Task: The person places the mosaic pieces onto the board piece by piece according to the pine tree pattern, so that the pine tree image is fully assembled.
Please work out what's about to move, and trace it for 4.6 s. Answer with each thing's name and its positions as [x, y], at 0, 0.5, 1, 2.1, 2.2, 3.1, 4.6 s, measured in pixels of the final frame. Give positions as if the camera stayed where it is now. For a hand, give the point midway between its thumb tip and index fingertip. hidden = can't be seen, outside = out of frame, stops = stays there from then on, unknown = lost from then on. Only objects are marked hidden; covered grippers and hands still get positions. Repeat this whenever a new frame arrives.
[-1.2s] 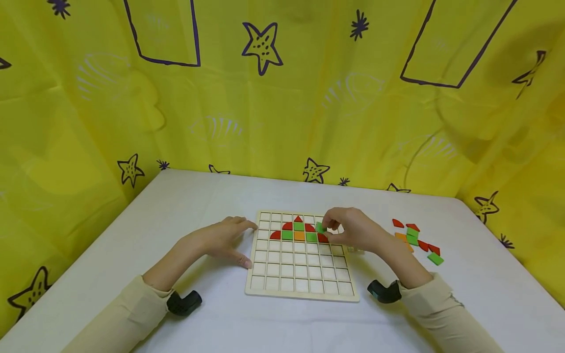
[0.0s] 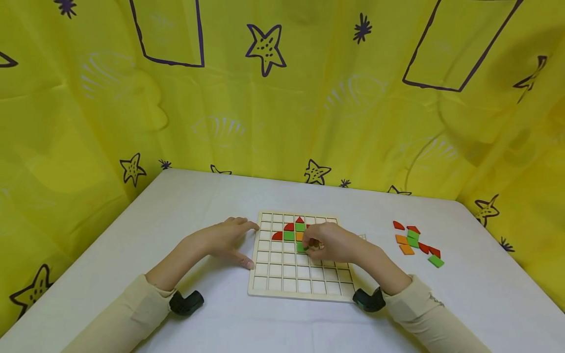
right hand: [312, 253] [313, 249] [333, 243] [380, 235] [385, 235] [426, 239] [439, 254]

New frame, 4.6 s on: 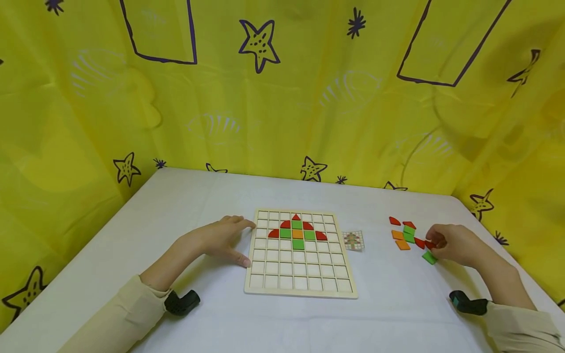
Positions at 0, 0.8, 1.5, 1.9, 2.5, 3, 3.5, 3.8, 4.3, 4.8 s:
red quarter-circle tile: [431, 244] [430, 242] [416, 233] [401, 227] [374, 223] [351, 229] [332, 232] [324, 236] [314, 242] [312, 244]
right hand: [435, 249] [436, 246] [423, 236] [410, 229] [382, 223] [359, 229] [341, 232] [331, 236] [320, 242] [318, 246]

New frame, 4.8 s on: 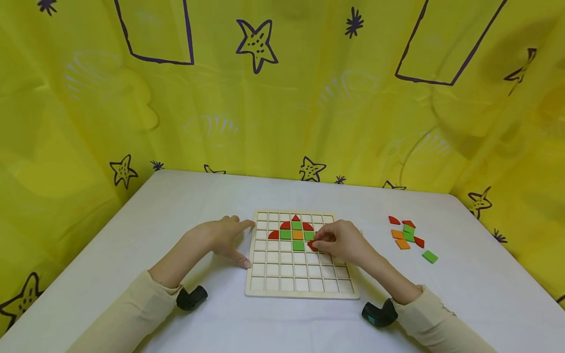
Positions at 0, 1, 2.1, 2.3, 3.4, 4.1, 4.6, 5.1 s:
red quarter-circle tile: [419, 242] [419, 242] [419, 242] [419, 242] [419, 238] [415, 231] [401, 226] [385, 221]
right hand: [319, 246] [338, 228] [411, 222] [419, 227] [424, 242] [418, 238] [404, 227] [390, 221]

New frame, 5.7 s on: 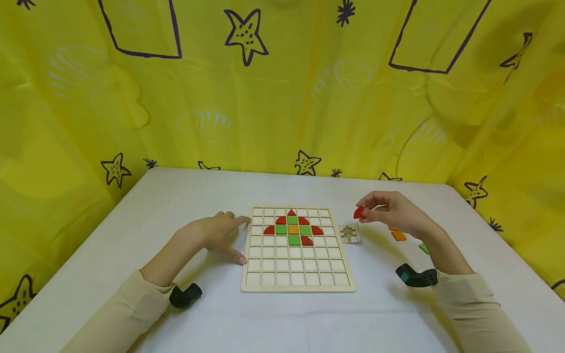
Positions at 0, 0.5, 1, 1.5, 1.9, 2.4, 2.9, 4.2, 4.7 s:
red quarter-circle tile: [358, 213] [341, 215] [321, 218] [294, 226] [285, 236] [283, 240] stops
right hand: [365, 213] [348, 215] [329, 216] [302, 224] [292, 234] [290, 238] [290, 240] [348, 224] [367, 227]

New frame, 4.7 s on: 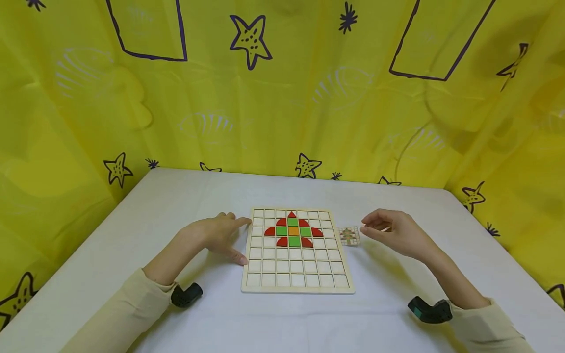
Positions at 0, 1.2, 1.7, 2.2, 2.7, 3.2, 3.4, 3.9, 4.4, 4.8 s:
orange square tile: [398, 238] [398, 238] [397, 239] [391, 240] [383, 244] [381, 245] [378, 241] [368, 235] [348, 234] [333, 236]
right hand: [367, 229] [397, 241] [399, 243] [396, 246] [390, 248] [388, 250] [386, 248] [376, 240] [356, 240] [341, 242]

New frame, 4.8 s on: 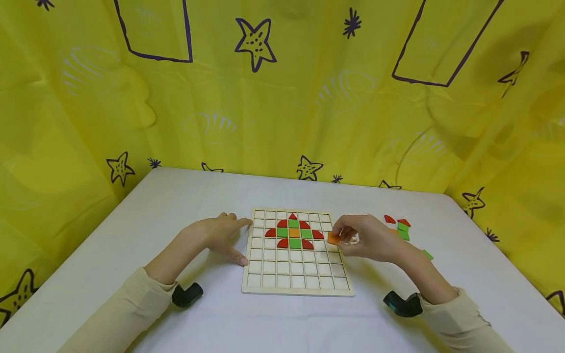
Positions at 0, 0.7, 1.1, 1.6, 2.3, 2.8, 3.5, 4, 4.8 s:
orange square tile: [334, 238] [303, 251] [297, 254] stops
right hand: [342, 244] [310, 257] [305, 260] [304, 258] [335, 240] [356, 225] [381, 218] [400, 222] [408, 236]

